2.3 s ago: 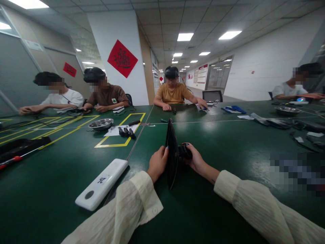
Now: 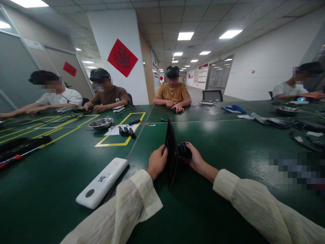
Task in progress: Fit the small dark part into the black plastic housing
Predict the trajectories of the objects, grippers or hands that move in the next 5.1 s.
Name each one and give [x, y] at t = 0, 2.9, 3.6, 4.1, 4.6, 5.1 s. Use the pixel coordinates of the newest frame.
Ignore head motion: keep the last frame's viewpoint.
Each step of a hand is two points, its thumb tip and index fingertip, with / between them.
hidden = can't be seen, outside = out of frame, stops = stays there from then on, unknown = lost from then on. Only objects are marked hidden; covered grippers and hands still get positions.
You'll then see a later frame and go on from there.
black plastic housing with protruding neck: [173, 152] [172, 164] [170, 170] [175, 166] [177, 164] [177, 165]
right hand: [186, 145]/[183, 145] [180, 153]/[183, 137] [176, 160]/[173, 142] [181, 154]/[181, 139] [184, 150]/[185, 137] [186, 148]/[189, 135]

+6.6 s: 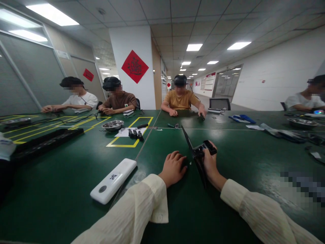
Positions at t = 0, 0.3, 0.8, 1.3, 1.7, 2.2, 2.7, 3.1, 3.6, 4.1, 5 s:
black plastic housing with protruding neck: [196, 156] [193, 157] [191, 156] [185, 157] [186, 158] [187, 157] [184, 158] stops
small dark screw: [190, 163] hidden hidden hidden [172, 150] hidden hidden hidden hidden hidden hidden
left hand: [186, 168]/[187, 159] [189, 165]/[188, 162] [186, 165]/[189, 163] [178, 151]/[178, 153] [173, 151]/[172, 150] [179, 154]/[178, 154] [177, 154]/[176, 151] [179, 154]/[178, 153] [177, 154]/[177, 155] [176, 155]/[177, 156] [178, 154]/[179, 157]
right hand: [205, 149]/[209, 142] [200, 148]/[203, 141] [200, 149]/[203, 140] [194, 152]/[197, 144] [195, 152]/[197, 150] stops

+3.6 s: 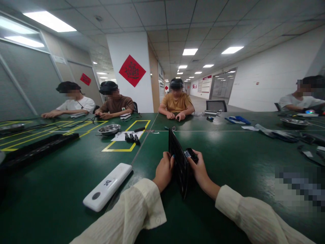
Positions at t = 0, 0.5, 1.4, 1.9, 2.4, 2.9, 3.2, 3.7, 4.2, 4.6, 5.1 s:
left hand: [173, 157]/[173, 158] [172, 159]/[173, 159] [173, 158]/[174, 161] [173, 158]/[175, 163] [173, 158]/[174, 162] [173, 158]/[175, 164] [173, 159]/[175, 164] [172, 159]/[173, 160] [173, 159]/[174, 167] [173, 160]/[173, 165] [173, 158]/[173, 162]

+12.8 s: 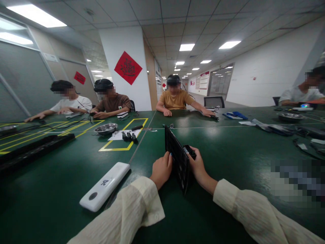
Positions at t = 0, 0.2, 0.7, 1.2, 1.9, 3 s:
left hand: [171, 156]/[171, 158] [172, 155]/[171, 160] [172, 155]/[172, 162] [172, 156]/[172, 165] [172, 155]/[172, 166] [171, 155]/[172, 163]

